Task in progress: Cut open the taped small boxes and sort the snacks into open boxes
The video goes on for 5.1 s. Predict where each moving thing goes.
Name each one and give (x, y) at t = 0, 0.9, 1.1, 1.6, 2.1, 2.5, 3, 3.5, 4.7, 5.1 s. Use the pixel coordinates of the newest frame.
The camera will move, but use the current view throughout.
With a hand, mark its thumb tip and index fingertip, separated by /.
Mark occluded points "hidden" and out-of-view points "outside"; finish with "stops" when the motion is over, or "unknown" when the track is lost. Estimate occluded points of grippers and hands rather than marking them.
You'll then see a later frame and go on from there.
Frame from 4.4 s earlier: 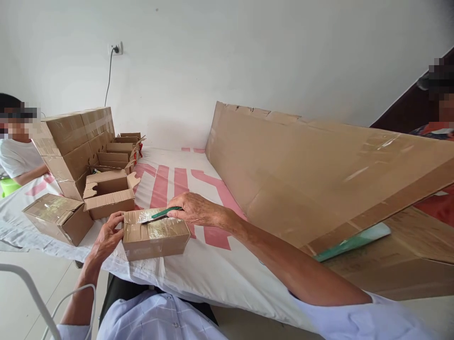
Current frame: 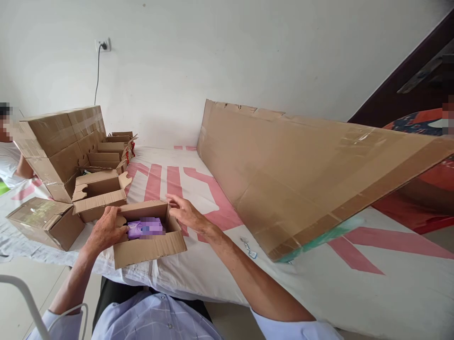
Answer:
purple soft packet: (145, 228) (145, 228) (145, 228) (145, 228) (145, 228) (145, 228) (145, 228) (145, 228) (146, 225) (144, 214)
left hand: (125, 226)/(123, 212) (111, 216)/(117, 207) (108, 221)/(112, 210) (117, 226)/(112, 213) (120, 230)/(110, 212) (125, 244)/(115, 217) (129, 254)/(123, 233) (127, 249)/(124, 248) (127, 251)/(122, 246) (130, 225)/(125, 203)
right hand: (170, 212)/(161, 197) (173, 218)/(171, 217) (174, 218)/(171, 217) (172, 219)/(169, 218) (174, 221)/(171, 218) (175, 225)/(173, 221) (176, 227)/(174, 222) (175, 225)/(172, 219) (157, 221)/(152, 206) (159, 201)/(154, 195)

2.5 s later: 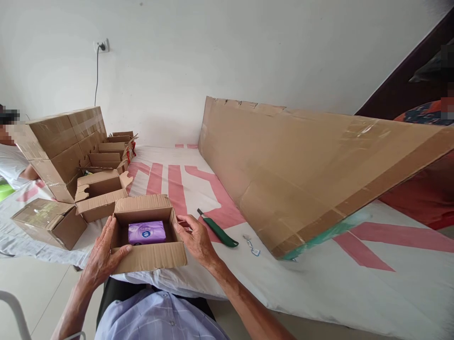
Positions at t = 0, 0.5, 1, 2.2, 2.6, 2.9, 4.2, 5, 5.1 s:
purple soft packet: (147, 232) (147, 232) (147, 232) (145, 223) (141, 212) (137, 211) (135, 198) stops
left hand: (126, 242)/(116, 216) (130, 252)/(124, 232) (128, 248)/(125, 247) (128, 249)/(123, 245) (130, 224)/(126, 203) (131, 218)/(129, 197) (132, 212)/(135, 194) stops
right hand: (176, 223)/(174, 219) (176, 225)/(175, 220) (176, 223)/(173, 218) (157, 219)/(152, 205) (158, 199)/(154, 194) (156, 195)/(154, 185) (154, 200)/(146, 195) stops

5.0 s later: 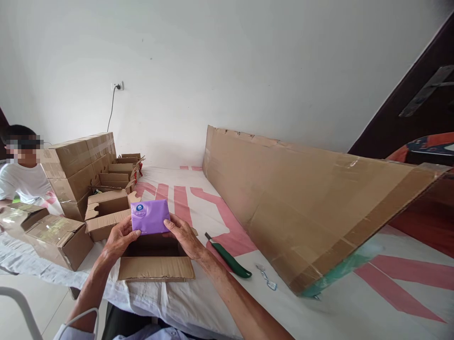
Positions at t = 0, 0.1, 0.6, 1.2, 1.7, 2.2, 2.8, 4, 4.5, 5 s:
purple soft packet: (150, 216) (150, 217) (188, 197) (192, 200) (193, 206) (193, 211) (193, 215) hidden hidden (194, 218)
open cardboard box with notched flaps: (110, 212) (110, 212) (118, 209) (122, 206) (112, 207) (109, 208) stops
left hand: (142, 230)/(144, 214) (143, 230)/(145, 213) (122, 227)/(122, 217) (117, 228)/(119, 226) (90, 217)/(95, 217) (95, 216)/(96, 217) (98, 216)/(101, 215) (87, 226)/(85, 233) (80, 230)/(76, 239) (96, 218)/(95, 205)
right hand: (164, 220)/(156, 215) (164, 222)/(157, 215) (196, 207)/(191, 205) (200, 209)/(196, 208) (199, 213)/(195, 212) unknown

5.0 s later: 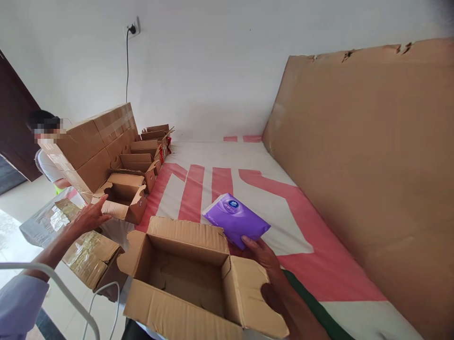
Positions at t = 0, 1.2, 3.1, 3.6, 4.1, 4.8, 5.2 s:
purple soft packet: (236, 220) (225, 219) stops
open cardboard box with notched flaps: (122, 197) (124, 195) (123, 193) (124, 192) (126, 189) (136, 176) (139, 170)
left hand: (108, 214)/(108, 198) (119, 208)/(116, 207) (124, 207)/(118, 205) (126, 205)/(120, 205) (129, 200)/(123, 199) (140, 185)/(133, 185) (142, 178)/(136, 178)
right hand: (239, 235)/(238, 229) (232, 234)/(230, 227) (228, 236)/(227, 226) stops

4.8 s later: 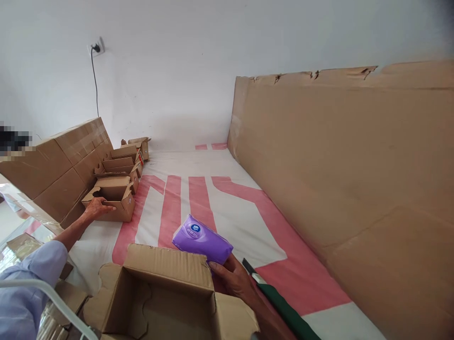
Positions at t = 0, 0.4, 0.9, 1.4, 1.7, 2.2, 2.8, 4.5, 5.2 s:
small taped cardboard box: (165, 302) (165, 302) (165, 302) (165, 302) (165, 302) (165, 302) (165, 302) (156, 281) (98, 224)
purple soft packet: (202, 240) (203, 238) (203, 239) (202, 239) (204, 238) (193, 242) (110, 212) (112, 211) hidden
open cardboard box with notched flaps: (111, 198) (113, 192) (113, 188) stops
left hand: (116, 208)/(108, 208) (117, 199)/(112, 200) (119, 195)/(113, 194) (118, 197)/(112, 189) (129, 199)/(129, 192) (181, 249)/(187, 233) (105, 217)/(111, 205) (131, 239)/(133, 244) (94, 223)/(94, 210)
right hand: (210, 260)/(207, 242) (210, 260)/(208, 243) (211, 259)/(207, 243) (210, 260)/(208, 244) (209, 258)/(210, 244) (195, 268)/(202, 247) (200, 264)/(203, 247) (206, 268)/(204, 248) (202, 264)/(205, 249)

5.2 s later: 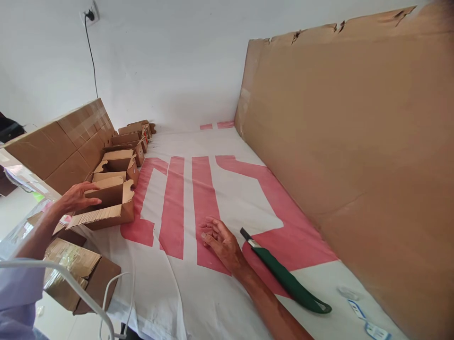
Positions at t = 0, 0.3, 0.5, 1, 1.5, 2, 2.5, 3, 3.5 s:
green utility knife: (282, 275) (282, 275) (282, 275) (282, 275) (282, 275) (282, 275) (282, 275) (261, 251) (273, 250)
small taped cardboard box: (80, 276) (80, 276) (80, 276) (80, 276) (81, 277) (111, 286) (141, 272) (139, 266) (139, 271)
left hand: (100, 201)/(100, 191) (98, 217)/(103, 208) (99, 211)/(101, 205) (80, 220)/(78, 204) (49, 265)/(51, 257) (70, 291)/(76, 273) (90, 290)/(101, 273) (96, 281)/(101, 263) (97, 283)/(101, 266)
right hand: (201, 231)/(204, 220) (201, 231)/(204, 221) (200, 232)/(204, 220) (198, 236)/(203, 223) (194, 243)/(199, 229) (158, 285)/(160, 259) (175, 265)/(168, 250) (249, 268)/(244, 260) (277, 272)/(272, 270)

